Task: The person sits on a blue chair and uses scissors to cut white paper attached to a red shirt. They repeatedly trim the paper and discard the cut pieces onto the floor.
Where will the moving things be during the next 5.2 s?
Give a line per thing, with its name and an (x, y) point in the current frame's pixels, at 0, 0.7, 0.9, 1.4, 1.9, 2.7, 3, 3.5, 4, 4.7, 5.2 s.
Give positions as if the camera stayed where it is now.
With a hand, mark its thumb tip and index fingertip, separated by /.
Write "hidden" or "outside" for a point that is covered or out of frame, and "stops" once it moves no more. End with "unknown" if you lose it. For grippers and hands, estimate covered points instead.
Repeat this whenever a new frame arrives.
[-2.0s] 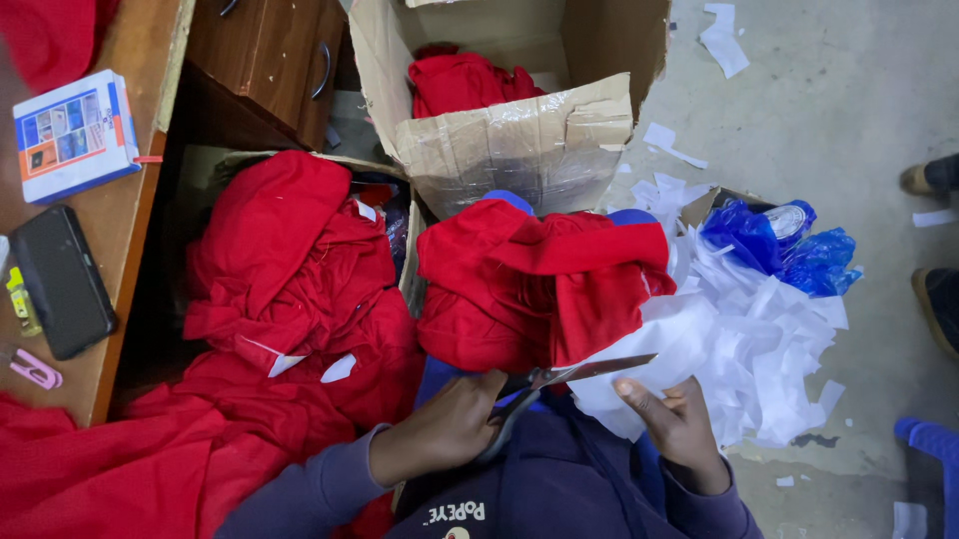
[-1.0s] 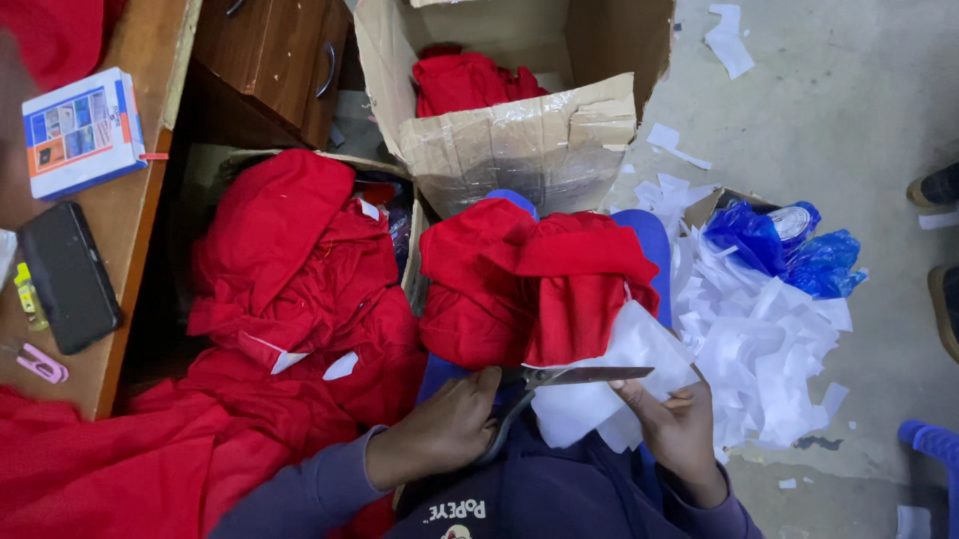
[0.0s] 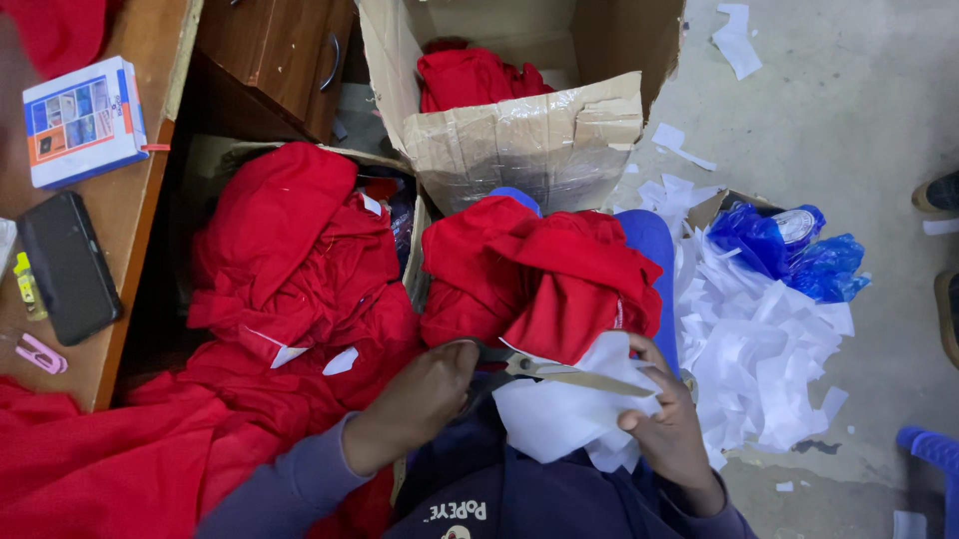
large black-handled scissors: (521, 364) (514, 386) (522, 379) (581, 249) (261, 208) (311, 249) (201, 227) (474, 260) (449, 260) (462, 256) (520, 274)
red shirt with purple label: (539, 274) (531, 274) (531, 273) (522, 257) (403, 188) (271, 235) (280, 235) stops
red shirt with embroidered lettering: hidden hidden hidden (582, 356) (582, 356) (524, 292) (525, 295) (536, 285) (510, 299) (526, 291) (490, 282)
white backing paper: (577, 401) (539, 413) (541, 412) (764, 336) (768, 315) hidden hidden hidden hidden hidden hidden
white backing paper: hidden hidden hidden hidden hidden hidden hidden hidden (539, 319) (579, 314) (581, 325)
left hand: (453, 389)/(468, 379) (461, 430)/(459, 426) (471, 426)/(472, 417) (586, 312)/(554, 244) (312, 247)/(271, 210) (303, 256)/(272, 234) (212, 254)/(170, 256) (476, 264)/(487, 288) (500, 326)/(471, 329) (492, 292)/(476, 286) (540, 316)/(524, 298)
right hand: (625, 417)/(606, 381) (548, 400)/(565, 409) (548, 400)/(606, 423) (812, 331)/(832, 333) (661, 295)/(686, 266) (616, 286)/(631, 258) (627, 263)/(646, 248) (603, 289)/(599, 280) (554, 346)/(534, 355) (591, 282)/(629, 232) (593, 301)/(622, 250)

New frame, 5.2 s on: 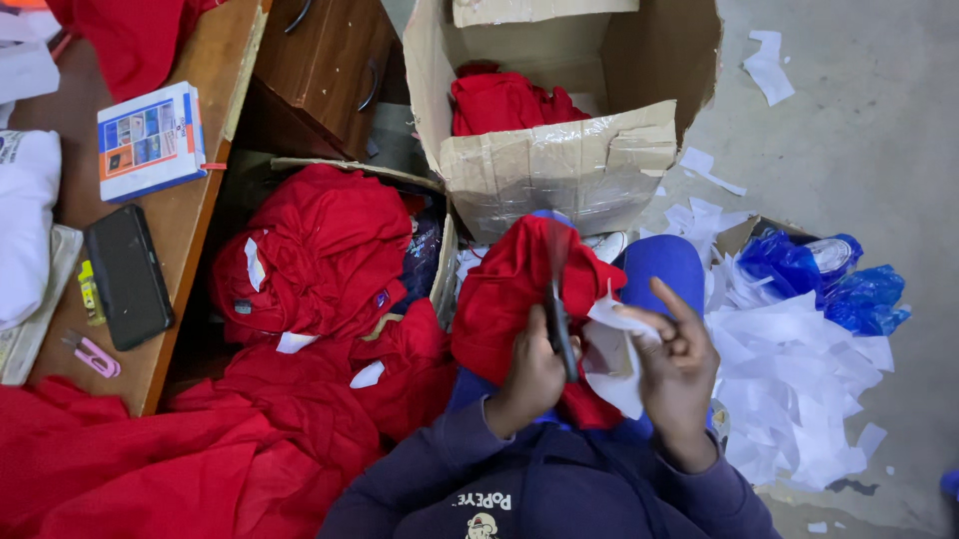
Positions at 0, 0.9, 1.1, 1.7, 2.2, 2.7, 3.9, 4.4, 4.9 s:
large black-handled scissors: (554, 299) (530, 266) (541, 271) (625, 322) (589, 307) (564, 400) (573, 387) (582, 372) (571, 363)
red shirt with embroidered lettering: (527, 307) (517, 290) (523, 292) (539, 297) (548, 283) (569, 284) (553, 290) (543, 291) (537, 288)
white backing paper: (617, 353) (604, 332) (610, 334) (634, 359) (666, 328) (687, 308) (661, 324) (648, 339) (630, 352)
left hand: (575, 342)/(558, 324) (570, 324)/(557, 309) (583, 337)/(575, 327) (629, 383)/(616, 364) (591, 350)/(582, 328) (538, 439)/(527, 428) (553, 437)/(543, 423) (575, 422)/(572, 403) (556, 408)/(557, 387)
right hand: (631, 329)/(661, 280) (644, 315)/(676, 280) (657, 323)/(647, 321) (609, 389)/(599, 365) (627, 370)/(622, 352) (672, 322)/(665, 305) (636, 356)/(632, 335) (610, 385)/(608, 377) (620, 375)/(611, 356)

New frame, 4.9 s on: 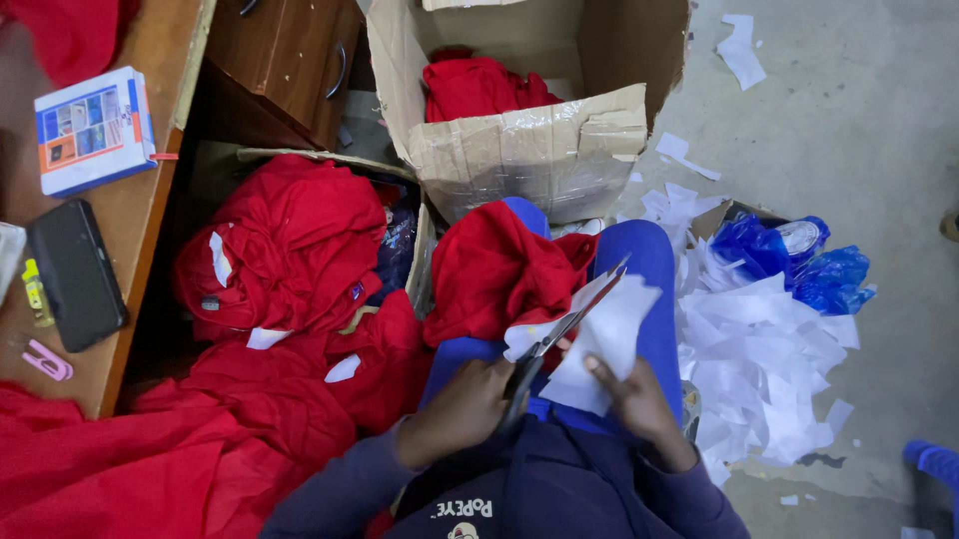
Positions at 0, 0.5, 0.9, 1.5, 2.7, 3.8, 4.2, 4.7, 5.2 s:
large black-handled scissors: (539, 349) (492, 372) (509, 382) (528, 380) (510, 390) (528, 382) (505, 397) (547, 289) (604, 346)
white backing paper: (599, 337) (583, 359) (616, 342) (599, 359) (593, 363) (593, 386) (633, 339) (596, 379) (584, 415)
left hand: (525, 394)/(526, 374) (441, 388)/(439, 382) (479, 419)/(472, 413) (501, 431)/(499, 405) (476, 429)/(465, 420) (502, 418)/(492, 401) (473, 439)/(463, 417) (553, 341)/(555, 307) (611, 395)/(605, 374)
right hand: (590, 360)/(582, 342) (575, 341)/(566, 326) (607, 348)/(597, 345) (581, 379)/(586, 358) (597, 350)/(580, 357) (593, 375)/(571, 374) (636, 331)/(649, 306) (600, 363)/(593, 353) (562, 392)/(577, 374)

